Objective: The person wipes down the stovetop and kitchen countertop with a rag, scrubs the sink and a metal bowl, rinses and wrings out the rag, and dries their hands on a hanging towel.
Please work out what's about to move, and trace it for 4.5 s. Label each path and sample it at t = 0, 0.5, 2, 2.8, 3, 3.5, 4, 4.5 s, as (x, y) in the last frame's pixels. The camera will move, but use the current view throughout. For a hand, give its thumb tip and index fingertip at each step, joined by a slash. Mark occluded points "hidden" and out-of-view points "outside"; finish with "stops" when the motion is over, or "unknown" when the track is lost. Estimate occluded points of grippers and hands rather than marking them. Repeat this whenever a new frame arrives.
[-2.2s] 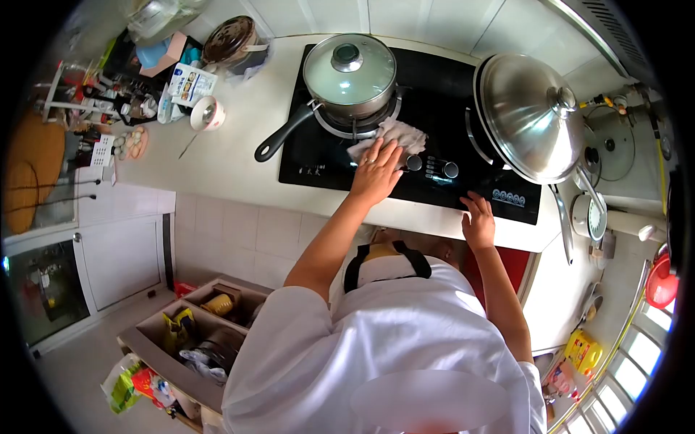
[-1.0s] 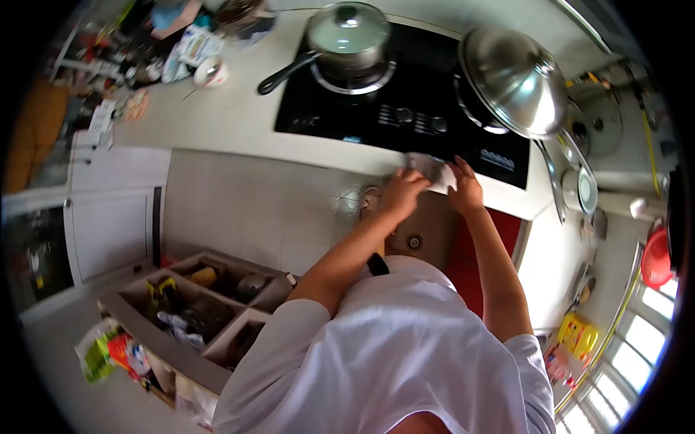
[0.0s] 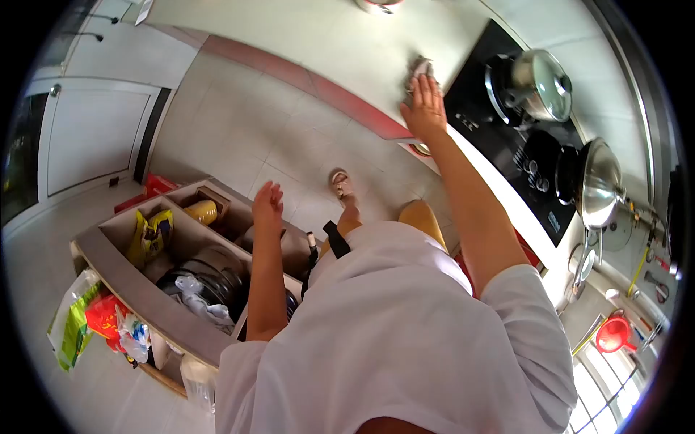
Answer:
grey cloth rag: (420, 74) (412, 75) outside outside outside outside outside outside
left hand: (268, 186)/(270, 181) (257, 195)/(258, 189) (193, 22)/(198, 21) (189, 20)/(194, 12) stops
right hand: (401, 105)/(416, 78) (394, 103)/(407, 77) (244, 14)/outside (237, 12)/outside (246, 5)/outside (231, 17)/outside (240, 11)/outside (247, 5)/outside

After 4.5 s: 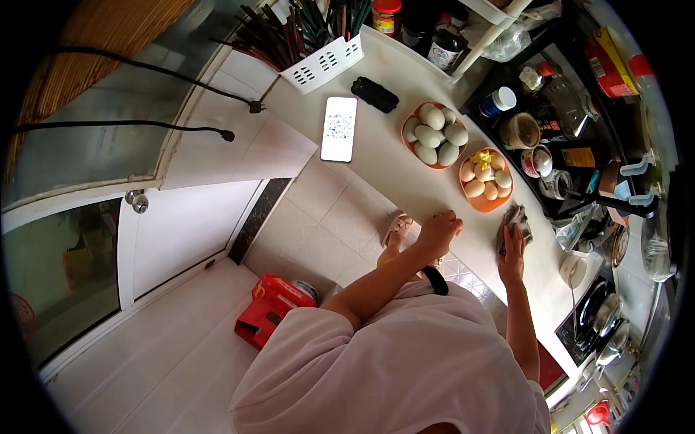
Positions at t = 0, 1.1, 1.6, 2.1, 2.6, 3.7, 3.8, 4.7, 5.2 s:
grey cloth rag: (515, 227) (447, 242) (468, 224) (458, 215) (521, 223) (486, 260) (486, 256) (516, 248) (510, 265)
left hand: (449, 235)/(455, 232) (423, 220)/(426, 216) (468, 250)/(475, 227) (455, 238)/(460, 224) (509, 244)/(528, 226) (473, 288)/(483, 270) (470, 290)/(479, 272) (419, 292)/(433, 282) (493, 283)/(511, 261)
right hand: (506, 253)/(506, 226) (455, 253)/(452, 234) (495, 263)/(504, 248) (504, 278)/(527, 266) (504, 280)/(527, 266) (495, 282)/(502, 265) (485, 281)/(490, 265) (498, 272)/(508, 256) (476, 338)/(484, 325)

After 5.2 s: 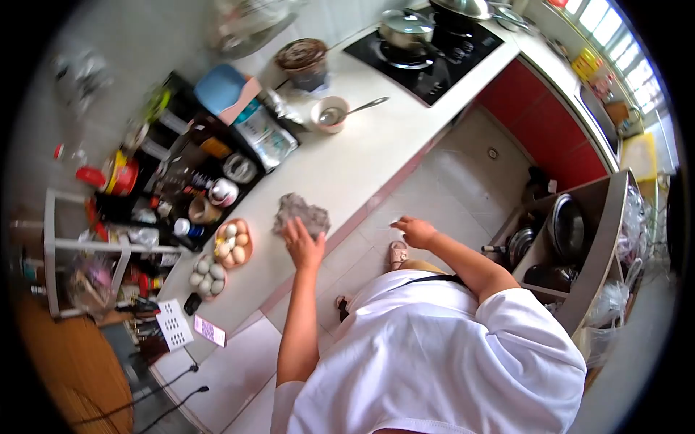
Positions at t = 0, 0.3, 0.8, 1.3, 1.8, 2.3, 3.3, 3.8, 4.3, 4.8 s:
grey cloth rag: (301, 218) (312, 208) (406, 142) (495, 67) (503, 56) stops
left hand: (322, 234)/(296, 217) (340, 215)/(310, 206) (407, 161)/(408, 142) (495, 69)/(491, 65) (502, 66)/(503, 57) (506, 66)/(507, 51) stops
right hand: (406, 236)/(392, 226) (475, 243)/(469, 234) (491, 232)/(488, 225) (542, 175)/(541, 171) (561, 158)/(561, 156) (587, 124)/(591, 126) (580, 114)/(590, 119) stops

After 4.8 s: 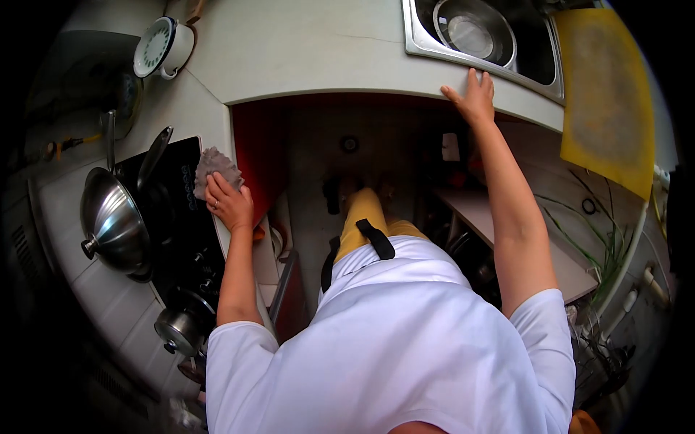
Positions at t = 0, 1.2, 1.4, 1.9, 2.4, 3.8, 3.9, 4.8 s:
grey cloth rag: (216, 173) (346, 39) (371, 45) (368, 47) (370, 46) (431, 31) (431, 29) (495, 87)
left hand: (241, 187)/(215, 172) (359, 72)/(359, 43) (369, 81)/(384, 54) (366, 78)/(375, 51) (364, 73)/(375, 49) (421, 44)/(429, 41) (420, 39)/(429, 37) (479, 101)/(497, 98)
right hand: (444, 88)/(473, 69) (446, 90)/(477, 71) (446, 91)/(476, 70) (447, 91)/(476, 69) (446, 88)/(475, 69) (449, 91)/(477, 70) (449, 92)/(478, 70) (429, 193)/(440, 181)

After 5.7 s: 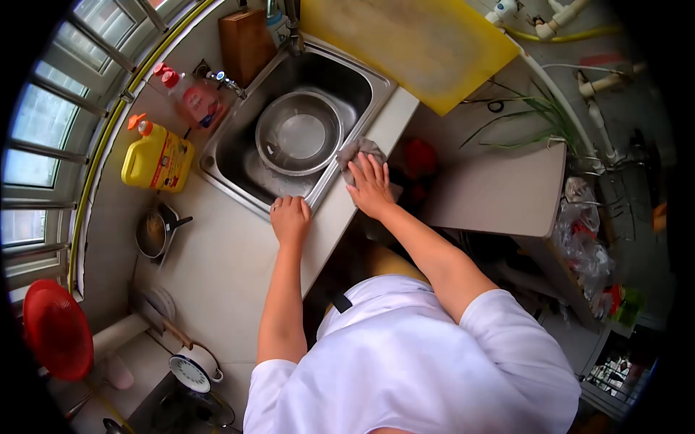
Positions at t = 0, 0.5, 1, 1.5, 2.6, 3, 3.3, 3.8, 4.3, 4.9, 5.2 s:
grey cloth rag: (362, 159) (417, 123) (373, 81) (373, 85) (314, 71) (279, 73) (269, 78) (215, 140) (210, 187) (305, 210) (354, 150)
left hand: (301, 198)/(300, 199) (302, 198)/(301, 197) (299, 198)/(298, 195) (299, 198)/(298, 195) (295, 199)/(293, 199) (294, 200)/(292, 201) (293, 200)/(291, 200) (294, 202)/(291, 204) (295, 205)/(292, 201) (303, 267)/(303, 263) (306, 269)/(307, 266)
right hand: (349, 187)/(352, 163) (418, 117)/(420, 114) (370, 96)/(368, 82) (372, 102)/(375, 83) (317, 68)/(309, 62) (276, 64)/(276, 58) (267, 85)/(270, 71) (221, 151)/(213, 141) (226, 188)/(212, 187) (321, 222)/(303, 220) (357, 172)/(346, 157)

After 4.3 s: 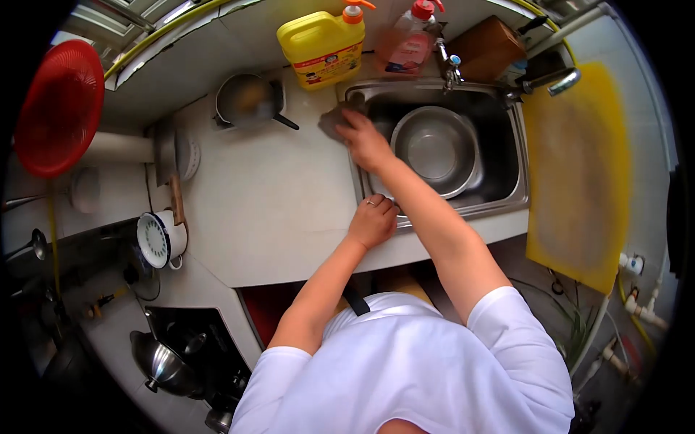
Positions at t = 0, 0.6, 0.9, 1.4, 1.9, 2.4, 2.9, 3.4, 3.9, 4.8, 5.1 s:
grey cloth rag: (340, 122) (397, 231) (468, 225) (422, 266) (408, 311) (442, 211) (438, 148) (429, 162) (426, 161) (431, 178) (428, 169)
left hand: (393, 217)/(394, 212) (349, 266)/(353, 265) (350, 271)/(355, 270) (377, 265)/(382, 260) (405, 304)/(408, 295) (424, 209)/(422, 189) (418, 163)/(428, 146) (437, 150)/(435, 145) (420, 151)/(422, 149) (423, 172)/(422, 163) (418, 162)/(420, 159)
right hand: (352, 137)/(342, 123) (397, 250)/(389, 237) (452, 239)/(458, 223) (438, 268)/(432, 258) (409, 319)/(413, 296) (471, 216)/(479, 201) (441, 202)/(442, 202) stops

